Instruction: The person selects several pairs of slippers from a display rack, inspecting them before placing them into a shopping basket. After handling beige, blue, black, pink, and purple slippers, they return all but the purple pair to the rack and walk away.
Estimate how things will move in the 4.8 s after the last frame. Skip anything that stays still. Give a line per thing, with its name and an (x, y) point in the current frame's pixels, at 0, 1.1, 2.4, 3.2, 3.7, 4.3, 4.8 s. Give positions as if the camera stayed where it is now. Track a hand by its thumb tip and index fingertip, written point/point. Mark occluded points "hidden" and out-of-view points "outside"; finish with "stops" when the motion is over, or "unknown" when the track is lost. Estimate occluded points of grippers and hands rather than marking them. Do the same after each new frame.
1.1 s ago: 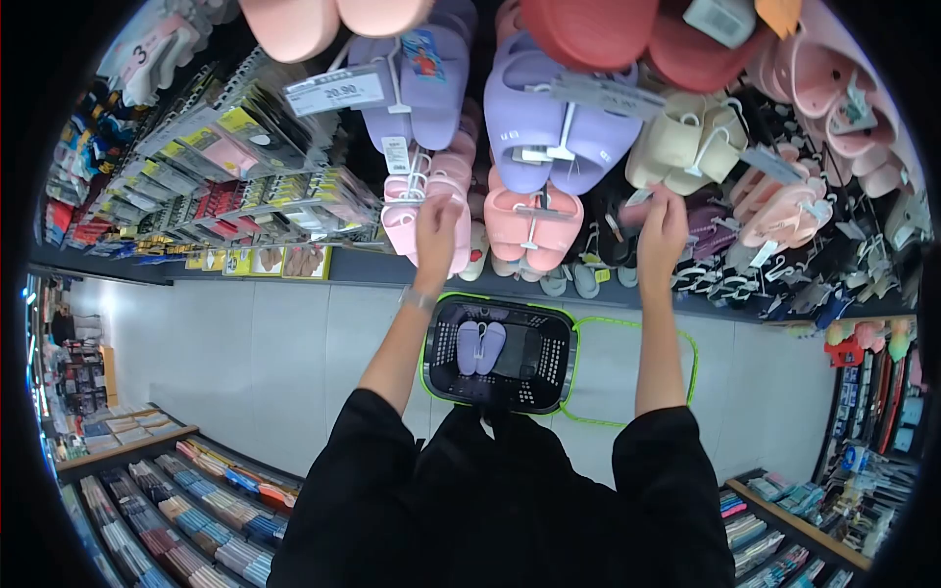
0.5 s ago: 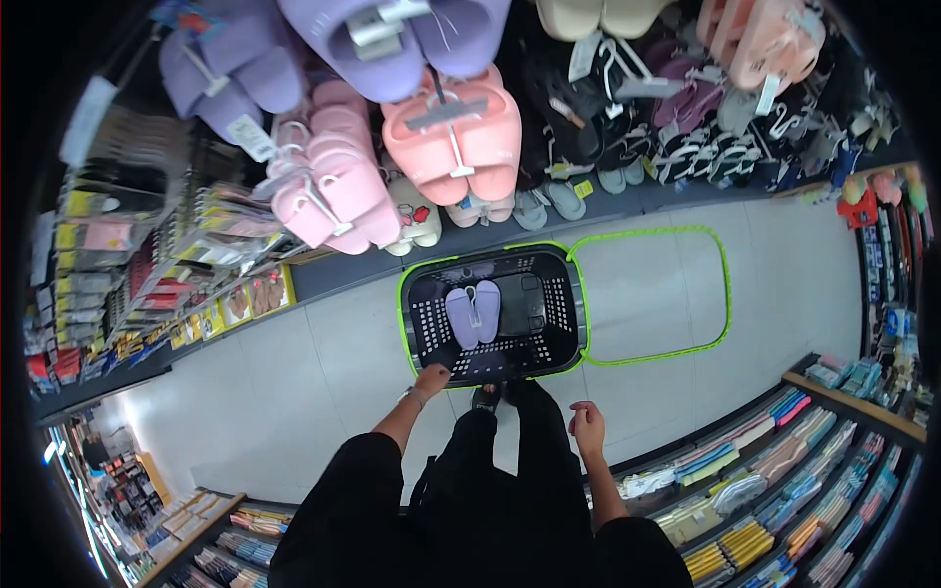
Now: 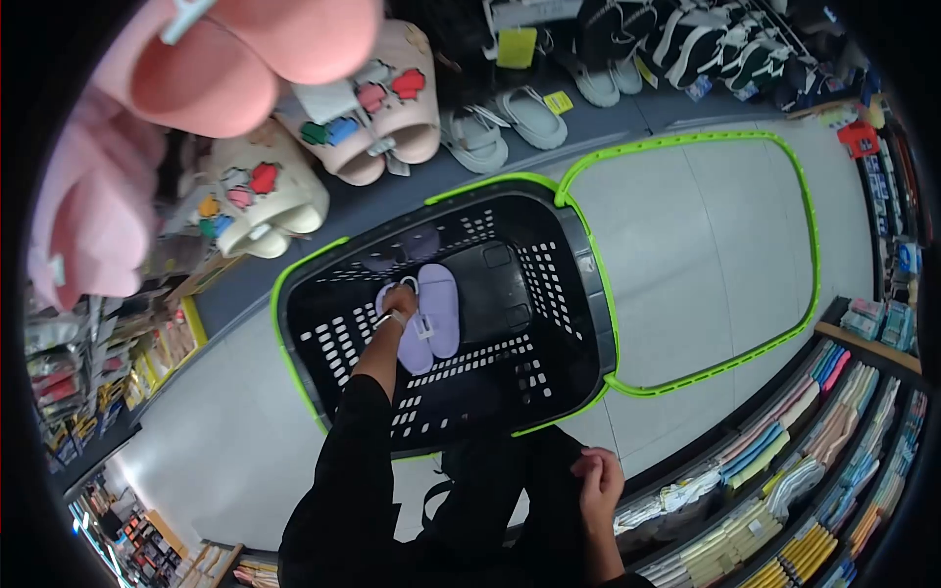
purple slippers with white hanger: (422, 319) (333, 342) hidden hidden hidden hidden hidden
left hand: (412, 291)/(410, 294) (340, 348)/(330, 348) unknown
right hand: (595, 457)/(585, 454) (543, 457)/(536, 447) unknown

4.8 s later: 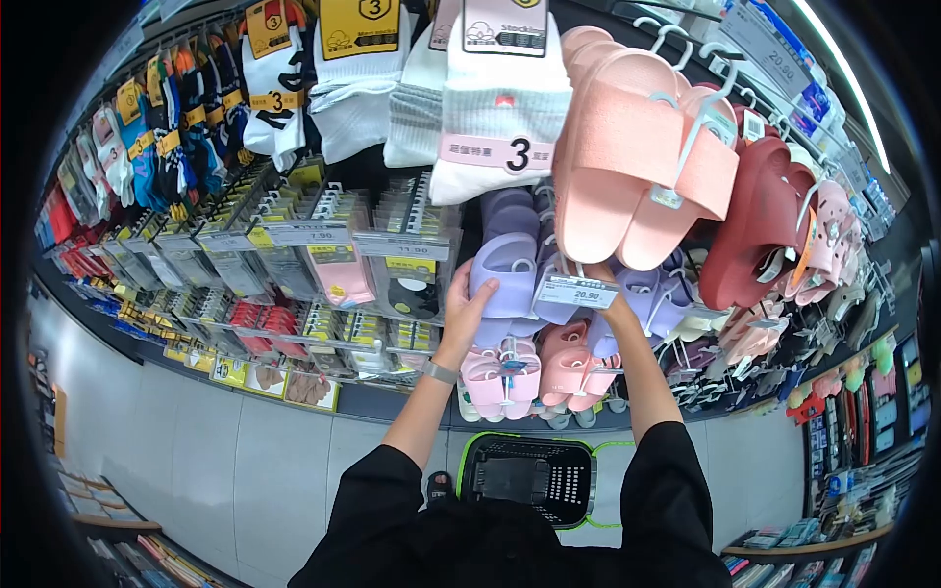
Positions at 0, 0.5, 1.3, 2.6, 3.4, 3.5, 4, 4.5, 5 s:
black shopping basket with green handle: (526, 479) (526, 479) (526, 479) (526, 479) (526, 479) (526, 479) (526, 479) (552, 487) (531, 485)
left hand: (496, 282)/(483, 258) (499, 298)/(479, 270) (484, 316)/(475, 299) (487, 320)/(480, 311) (487, 334)/(481, 321) (479, 345)/(472, 330) (431, 553)/(427, 551) outside outside
right hand: (563, 276)/(562, 256) (568, 281)/(574, 258) (548, 316)/(555, 303) (554, 326)/(558, 326) (593, 396)/(587, 391) (622, 423)/(615, 420) (691, 517)/(694, 517) (683, 507)/(689, 507) (684, 504)/(688, 503)

